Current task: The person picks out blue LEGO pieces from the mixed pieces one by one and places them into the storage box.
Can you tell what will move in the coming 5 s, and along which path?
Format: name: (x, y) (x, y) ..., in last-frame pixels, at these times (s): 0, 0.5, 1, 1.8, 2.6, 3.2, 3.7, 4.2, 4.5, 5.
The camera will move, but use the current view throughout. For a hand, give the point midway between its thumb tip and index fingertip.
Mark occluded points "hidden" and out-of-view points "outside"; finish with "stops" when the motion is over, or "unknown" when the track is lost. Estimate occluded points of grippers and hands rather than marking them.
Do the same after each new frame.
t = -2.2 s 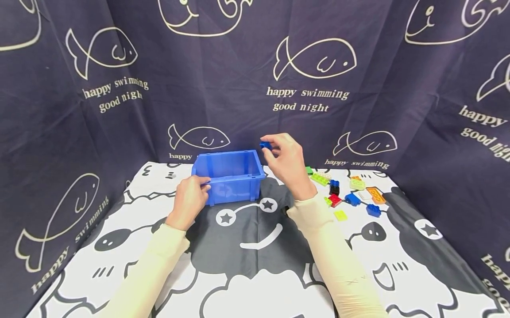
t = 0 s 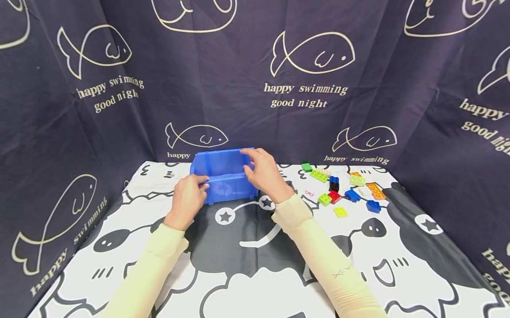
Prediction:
small blue LEGO brick: (334, 180) (334, 180) (334, 180) (334, 180) (334, 180) hidden hidden hidden hidden (331, 162)
right hand: (248, 158) (256, 152) (282, 143) (317, 144) (331, 160) (334, 177) (338, 179) (337, 182) (337, 180) (336, 164)

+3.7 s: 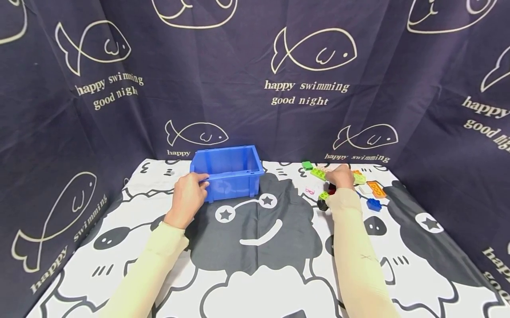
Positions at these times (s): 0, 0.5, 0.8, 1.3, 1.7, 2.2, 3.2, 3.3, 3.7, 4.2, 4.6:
small blue LEGO brick: hidden hidden hidden (332, 160) (320, 150) (298, 142) (262, 150) (257, 152) (247, 154) (231, 155) hidden
right hand: (339, 177) (338, 180) (338, 178) (337, 162) (321, 150) (301, 142) (267, 150) (262, 152) (247, 156) (233, 157) (232, 160)

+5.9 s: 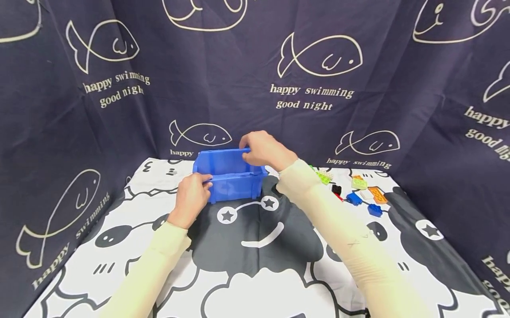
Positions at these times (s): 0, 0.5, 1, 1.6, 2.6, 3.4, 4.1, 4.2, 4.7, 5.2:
small blue LEGO brick: (354, 199) (354, 199) (354, 199) (354, 199) (351, 196) (352, 196) (347, 177) (343, 174) (317, 165) (294, 155)
right hand: (248, 152) (298, 162) (336, 180) (353, 192) (355, 200) (356, 200) (349, 179) (345, 175) (319, 166) (296, 156)

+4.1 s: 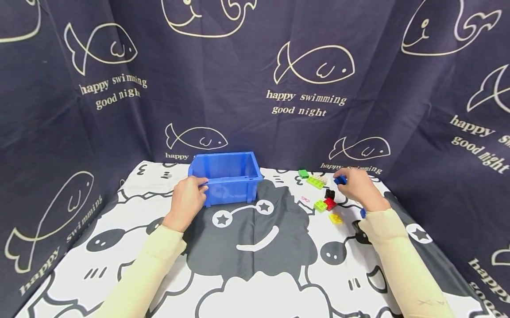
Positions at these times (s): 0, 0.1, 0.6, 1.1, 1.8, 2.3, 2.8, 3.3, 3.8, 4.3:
small blue LEGO brick: (340, 180) (337, 177) (313, 168) (290, 157) (258, 148) hidden hidden hidden hidden hidden
right hand: (343, 183) (339, 179) (314, 170) (291, 159) (259, 151) (244, 156) (243, 160) (263, 148) (304, 142) (345, 156)

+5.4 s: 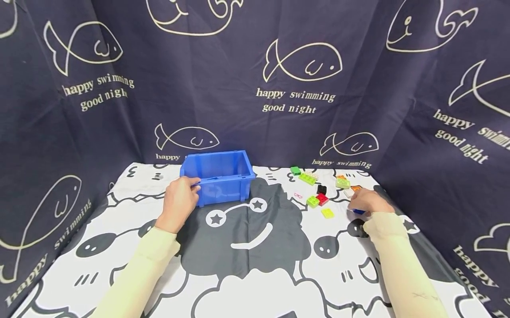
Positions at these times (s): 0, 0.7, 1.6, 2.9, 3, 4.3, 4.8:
small blue LEGO brick: (359, 211) (358, 213) (348, 185) (285, 149) (282, 149) (233, 153) (226, 160)
right hand: (360, 209) (363, 210) (352, 192) (289, 151) (287, 151) (237, 155) (231, 162)

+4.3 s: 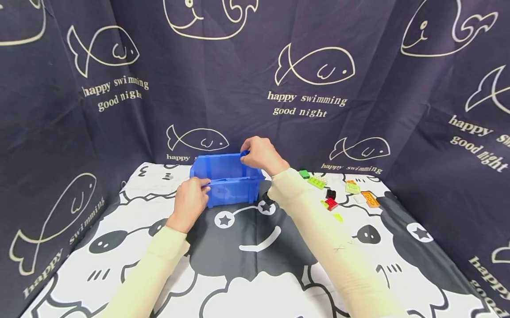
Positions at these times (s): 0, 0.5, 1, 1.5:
right hand: (248, 157) (241, 163) (242, 168) (243, 167)

